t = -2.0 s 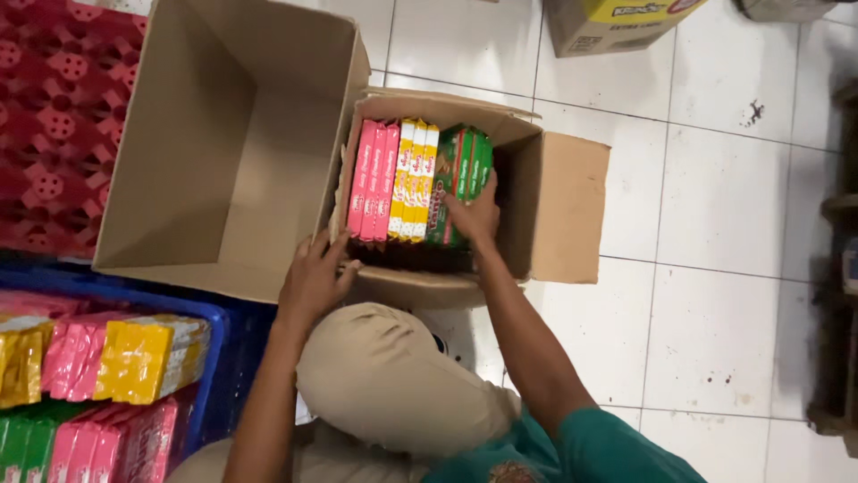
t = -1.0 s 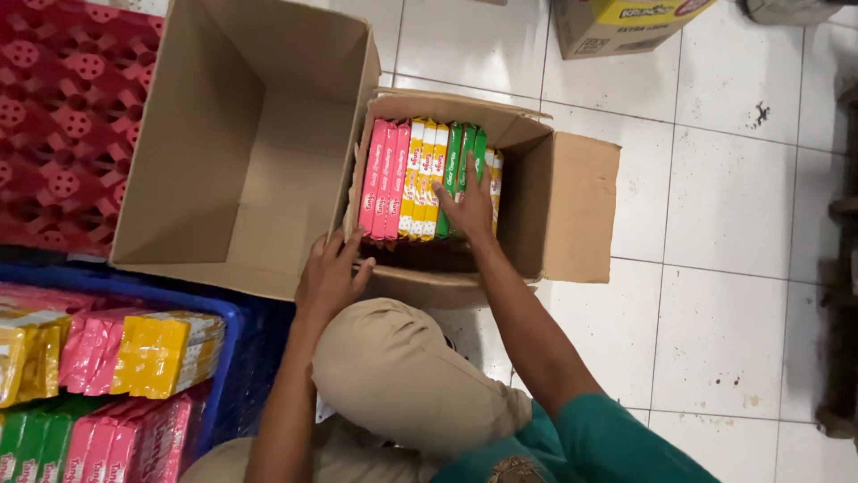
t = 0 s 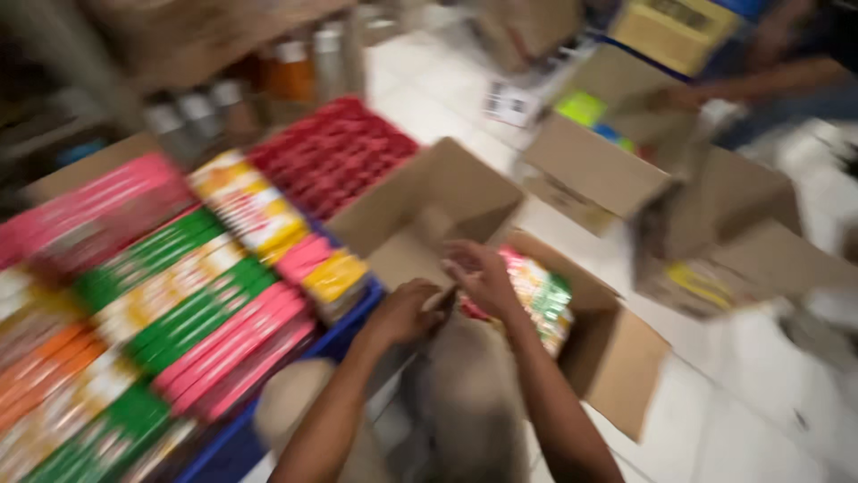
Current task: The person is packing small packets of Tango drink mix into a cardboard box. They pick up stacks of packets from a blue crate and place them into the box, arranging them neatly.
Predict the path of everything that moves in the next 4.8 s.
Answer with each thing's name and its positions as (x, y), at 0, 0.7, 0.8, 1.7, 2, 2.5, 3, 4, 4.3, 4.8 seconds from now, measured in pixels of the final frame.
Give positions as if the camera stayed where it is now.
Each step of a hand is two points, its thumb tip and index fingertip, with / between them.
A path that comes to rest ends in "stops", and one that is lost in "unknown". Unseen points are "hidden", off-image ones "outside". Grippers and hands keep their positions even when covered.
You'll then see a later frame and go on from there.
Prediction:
yellow Tango packet stack: (27, 315) outside outside outside (156, 292) (547, 260) (606, 316) (583, 321) stops
left hand: (440, 316)/(440, 291) outside outside (20, 344)/outside (191, 299)/(96, 242) (511, 256)/(494, 233) (458, 323)/(471, 302) stops
right hand: (442, 266)/(443, 245) (346, 314)/(343, 309) (351, 314)/(345, 306) (351, 311)/(352, 307) (368, 313)/(367, 271) (534, 287)/(565, 246) (578, 320)/(623, 312) (568, 314)/(569, 331) (564, 313)/(583, 327) (566, 313)/(586, 309)

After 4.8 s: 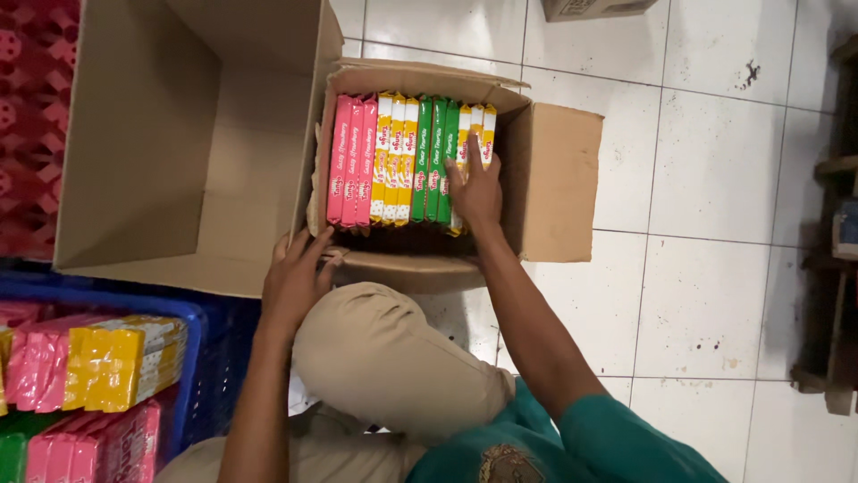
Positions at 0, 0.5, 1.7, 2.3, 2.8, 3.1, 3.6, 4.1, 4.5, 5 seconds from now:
yellow Tango packet stack: (473, 164) (469, 166) (469, 164) (456, 175) stops
pink Tango packet stack: outside outside outside outside outside outside outside outside (330, 204) (412, 226)
left hand: (336, 263)/(332, 230) (333, 260)/(330, 228) (337, 260)/(329, 249) (312, 272)/(314, 248) outside outside outside outside (310, 330)/(187, 225) (324, 260)/(326, 236)
right hand: (449, 161)/(473, 134) (443, 160)/(466, 127) (435, 232)/(455, 161) (380, 259)/(376, 253) (107, 416)/(79, 397) (120, 397)/(100, 384) (104, 404)/(90, 389) (51, 440)/(22, 383) (318, 320)/(320, 207) (432, 266)/(408, 198)

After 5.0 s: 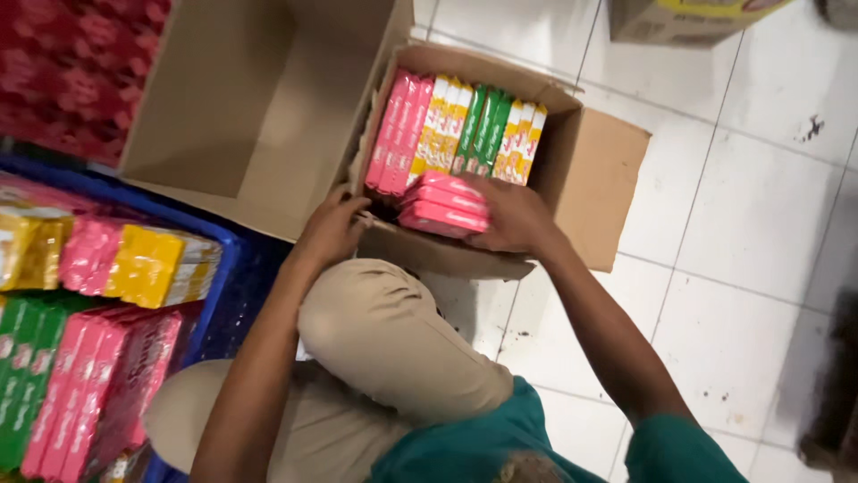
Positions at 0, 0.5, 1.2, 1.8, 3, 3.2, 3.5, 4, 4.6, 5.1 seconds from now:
pink Tango packet stack: (453, 208) (461, 209) (490, 116) (460, 80) (401, 122) stops
left hand: (366, 223)/(372, 202) (370, 225)/(370, 196) (368, 228)/(369, 199) (371, 225)/(370, 199) (369, 227)/(371, 212) (369, 227)/(370, 213) (369, 227)/(369, 213) (365, 234)/(371, 211) (69, 433)/(46, 412) outside
right hand: (467, 245)/(458, 178) (462, 240)/(457, 176) (480, 148)/(502, 94) (438, 108)/(433, 56) (364, 115)/(418, 69) (360, 105)/(416, 62) (352, 128)/(412, 76) (360, 138)/(408, 93) (150, 306)/(128, 312) outside

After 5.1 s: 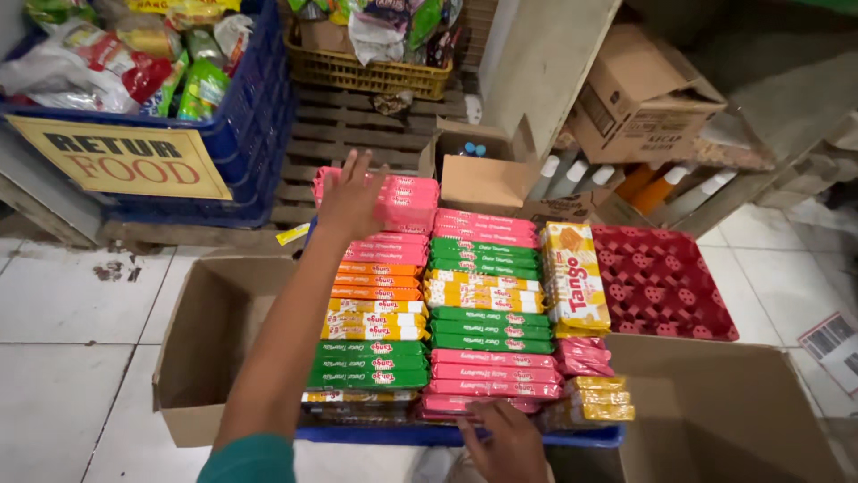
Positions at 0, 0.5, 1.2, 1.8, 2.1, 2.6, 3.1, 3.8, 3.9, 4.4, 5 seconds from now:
pink Tango packet stack: (378, 200) (377, 202) outside outside outside outside outside outside stops
left hand: (386, 225)/(383, 167) (392, 234)/(388, 184) outside/(717, 441) outside outside outside outside outside outside (575, 462)/(580, 431) (623, 296)/(580, 249)
right hand: (460, 419)/(464, 406) (464, 417)/(465, 412) outside outside outside outside outside outside outside outside/(703, 458) (630, 395)/(632, 376)

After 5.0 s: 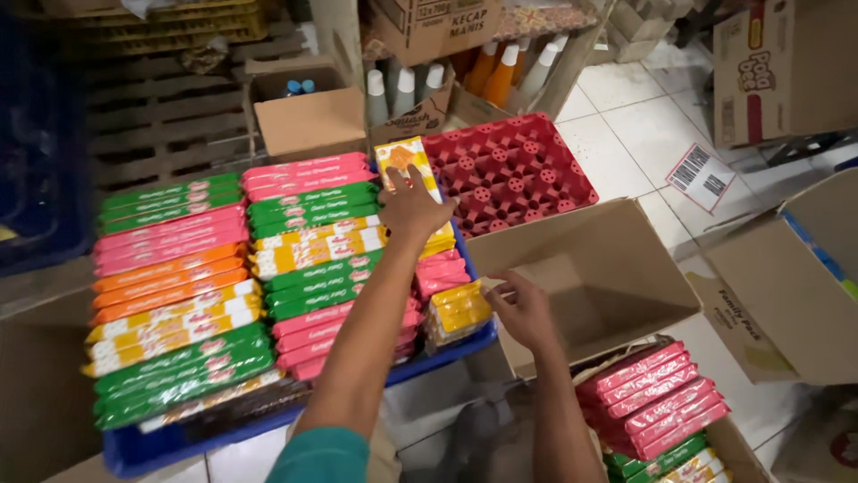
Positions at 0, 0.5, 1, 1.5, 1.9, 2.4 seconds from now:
yellow Tango packet stack: (413, 192) (416, 179) (536, 241) (716, 431) outside (714, 454)
left hand: (456, 204)/(411, 169) (443, 181)/(410, 144) (556, 264)/(534, 190) (635, 395)/(657, 360) (569, 399)/(587, 375) (568, 402)/(586, 377)
right hand: (488, 294)/(489, 275) (494, 285)/(496, 268) (601, 305)/(575, 256) (741, 467)/(777, 445) outside (708, 431)/(743, 445)

